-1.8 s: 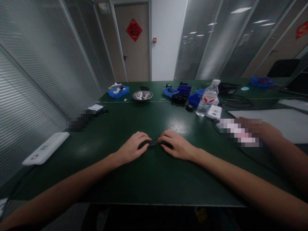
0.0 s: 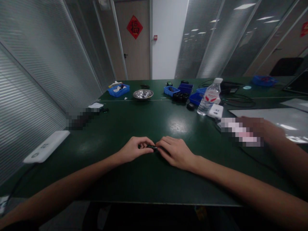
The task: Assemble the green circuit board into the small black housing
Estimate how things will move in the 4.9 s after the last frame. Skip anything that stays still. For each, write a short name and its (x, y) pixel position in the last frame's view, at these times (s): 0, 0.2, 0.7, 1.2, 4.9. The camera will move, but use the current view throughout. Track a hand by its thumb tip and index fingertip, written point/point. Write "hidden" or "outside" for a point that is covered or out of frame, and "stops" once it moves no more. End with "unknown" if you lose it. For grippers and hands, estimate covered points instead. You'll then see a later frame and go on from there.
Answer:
green circuit board: (151, 146) (150, 146) (152, 145) (153, 146) (147, 139)
left hand: (153, 151)/(154, 147) (153, 151)/(154, 147) (154, 151)/(156, 146) (153, 151)/(156, 145) (143, 140)/(148, 138)

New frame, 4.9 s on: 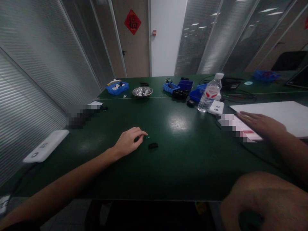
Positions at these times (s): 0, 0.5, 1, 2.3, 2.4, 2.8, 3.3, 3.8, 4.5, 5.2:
small dark-handled screwdriver: hidden hidden (189, 179) (180, 145) stops
left hand: (143, 138)/(148, 136) (144, 140)/(150, 137) (149, 142)/(153, 136) (99, 124)/(101, 121) (100, 123)/(100, 121) (99, 121)/(100, 121) (98, 122)/(102, 122) (98, 123)/(100, 122) stops

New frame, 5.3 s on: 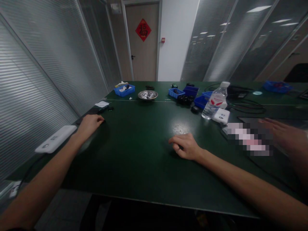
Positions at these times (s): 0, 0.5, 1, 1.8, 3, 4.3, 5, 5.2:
small black housing: hidden (167, 144) (165, 147) (163, 145) (159, 146) (157, 148) stops
small dark-handled screwdriver: (180, 148) (173, 142) (172, 145) (170, 143) (167, 146) (165, 148) stops
left hand: (103, 121)/(105, 121) (116, 124)/(119, 122) (153, 146)/(160, 141) (154, 150)/(160, 148) (153, 150)/(157, 147) stops
right hand: (175, 144)/(171, 145) (168, 142)/(163, 135) (165, 147)/(163, 136) (165, 148)/(167, 143) (164, 148)/(163, 147) (162, 150)/(159, 149) stops

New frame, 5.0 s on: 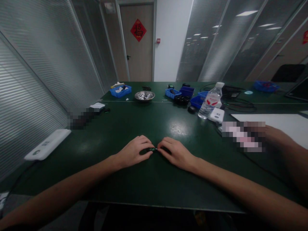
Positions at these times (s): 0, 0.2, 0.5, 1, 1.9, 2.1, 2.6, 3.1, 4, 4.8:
green circuit board: (152, 150) (152, 149) (153, 147) (152, 146) (149, 142) (147, 139) (148, 140) (149, 141) hidden hidden
small black housing: (155, 150) (155, 149) (156, 147) (155, 146) (151, 141) (149, 137) (149, 138) (150, 140) (151, 143) (154, 148)
left hand: (152, 153)/(156, 150) (153, 154)/(156, 150) (153, 149)/(157, 147) (153, 147)/(156, 145) (149, 141)/(153, 138) (147, 138)/(151, 135) (147, 138)/(151, 135) (149, 141)/(152, 139) (149, 144)/(154, 142) (151, 146)/(156, 144)
right hand: (160, 150)/(159, 150) (160, 150)/(159, 150) (160, 149)/(159, 150) (167, 149)/(162, 147) (157, 157)/(154, 144) (159, 158)/(156, 146) (163, 149)/(163, 144) (164, 148)/(162, 143) (161, 151)/(159, 145) (160, 152)/(159, 148)

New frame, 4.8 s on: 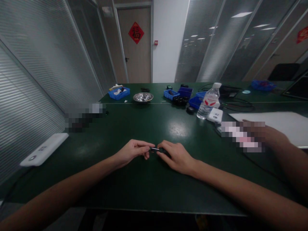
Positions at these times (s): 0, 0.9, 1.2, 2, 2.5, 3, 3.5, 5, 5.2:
small black housing: (153, 150) (153, 151) (153, 151) (154, 150) (153, 152) (142, 162) (143, 162) (143, 153) (143, 153)
left hand: (150, 149)/(155, 146) (151, 152)/(155, 149) (152, 153)/(156, 149) (152, 151)/(156, 150) (152, 151)/(155, 152) (146, 146)/(150, 146) (147, 159)/(146, 155) (143, 144)/(144, 142) (144, 146)/(147, 140)

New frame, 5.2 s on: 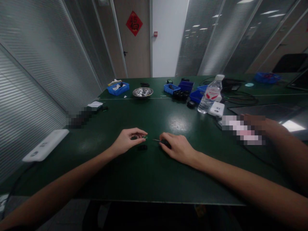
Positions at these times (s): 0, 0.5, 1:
green circuit board: (144, 137) (143, 144) (143, 145)
left hand: (144, 140)/(147, 135) (143, 146)/(144, 143) (144, 147)/(146, 143)

